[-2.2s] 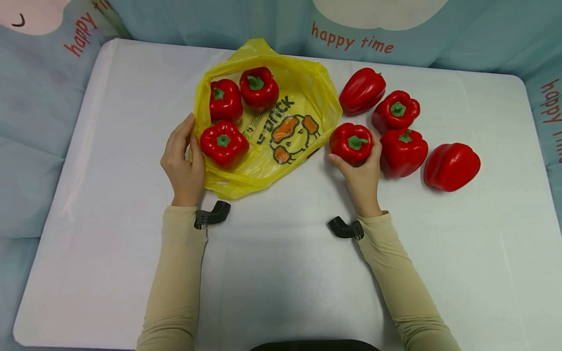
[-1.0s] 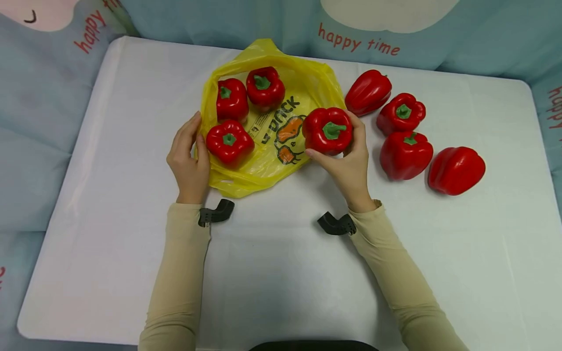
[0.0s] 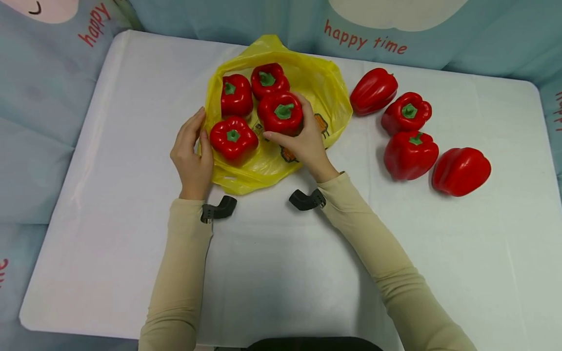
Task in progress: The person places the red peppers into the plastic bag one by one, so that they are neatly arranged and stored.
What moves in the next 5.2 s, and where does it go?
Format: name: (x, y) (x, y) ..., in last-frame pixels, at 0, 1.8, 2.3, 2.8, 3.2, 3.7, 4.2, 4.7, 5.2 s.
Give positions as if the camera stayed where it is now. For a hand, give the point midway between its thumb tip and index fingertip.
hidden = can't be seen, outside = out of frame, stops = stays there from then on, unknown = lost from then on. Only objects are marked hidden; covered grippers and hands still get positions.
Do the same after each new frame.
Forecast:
red bell pepper: (281, 113) (266, 117) stops
right hand: (272, 110) (264, 119) (281, 98) (274, 79) (269, 75) (285, 91) (326, 115) (391, 127) (439, 130)

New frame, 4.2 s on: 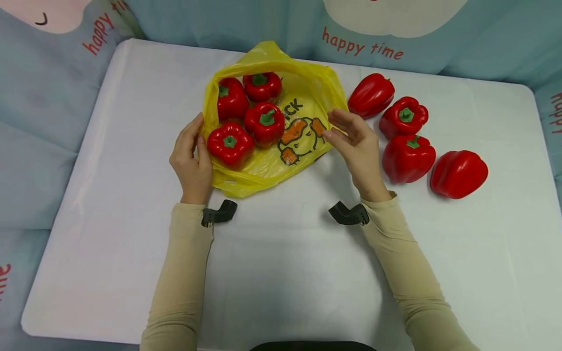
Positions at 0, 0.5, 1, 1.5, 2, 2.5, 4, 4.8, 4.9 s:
red bell pepper: (408, 159) (408, 159) (408, 159) (408, 159) (411, 159) (410, 159) (358, 136) (330, 105) (326, 103)
right hand: (324, 119) (388, 130) (434, 133) (426, 137) (420, 141) (416, 143) (363, 125) (335, 92) (331, 89)

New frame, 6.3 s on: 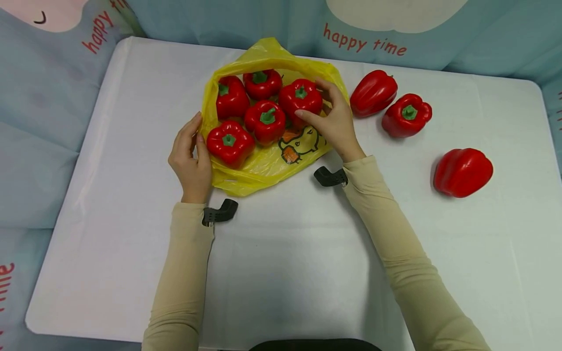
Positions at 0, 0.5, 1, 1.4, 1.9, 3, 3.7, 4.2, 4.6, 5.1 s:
right hand: (300, 92) (297, 92) (295, 90) (296, 90) (295, 91) (335, 96) (390, 83) (430, 83) (427, 93) (416, 101)

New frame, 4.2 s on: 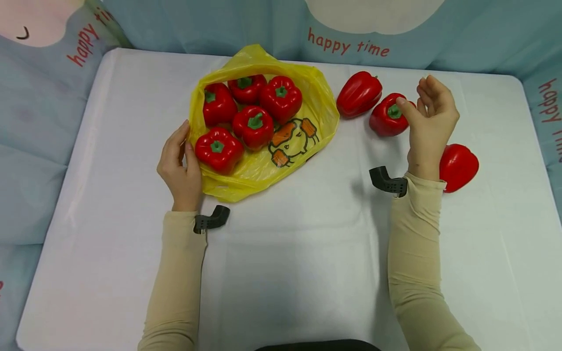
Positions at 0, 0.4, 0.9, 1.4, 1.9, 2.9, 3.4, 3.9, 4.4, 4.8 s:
red bell pepper: (392, 115) (392, 115) (392, 114) (392, 115) (392, 114) (390, 113) (388, 106) (365, 101) (325, 111) (320, 116)
right hand: (411, 83) (409, 92) (400, 100) (398, 101) (399, 102) (393, 102) (392, 96) (368, 92) (323, 104) (316, 111)

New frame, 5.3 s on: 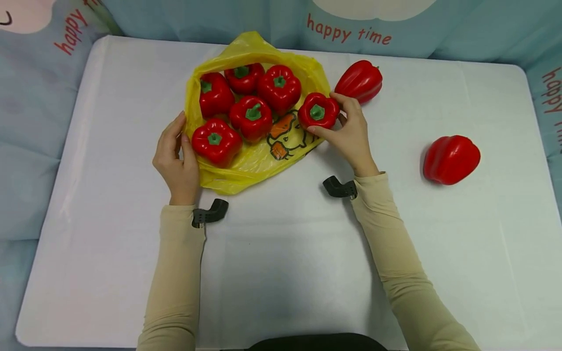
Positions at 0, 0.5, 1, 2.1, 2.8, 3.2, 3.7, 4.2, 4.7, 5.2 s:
red bell pepper: (318, 113) (314, 104) stops
elongated red bell pepper: (359, 82) (359, 82) (359, 82) (359, 82) (357, 84) (357, 85) (369, 83) (369, 87) (366, 89) (367, 93)
right hand: (315, 107) (312, 100) (314, 99) (379, 70) (374, 79) (366, 79) (372, 78) (367, 82) (366, 84) (366, 89)

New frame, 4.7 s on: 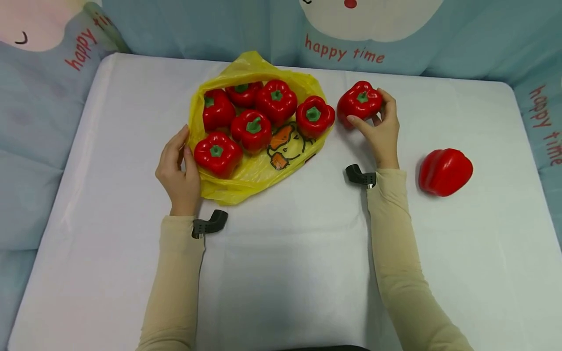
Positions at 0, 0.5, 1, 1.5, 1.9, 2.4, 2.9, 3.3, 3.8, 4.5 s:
elongated red bell pepper: (359, 104) (362, 107) (360, 107) (364, 97) (337, 107) (296, 133) (289, 140) stops
right hand: (361, 98) (362, 103) (361, 103) (368, 96) (340, 106) (297, 132) (286, 142) (287, 143) (289, 139) (290, 138)

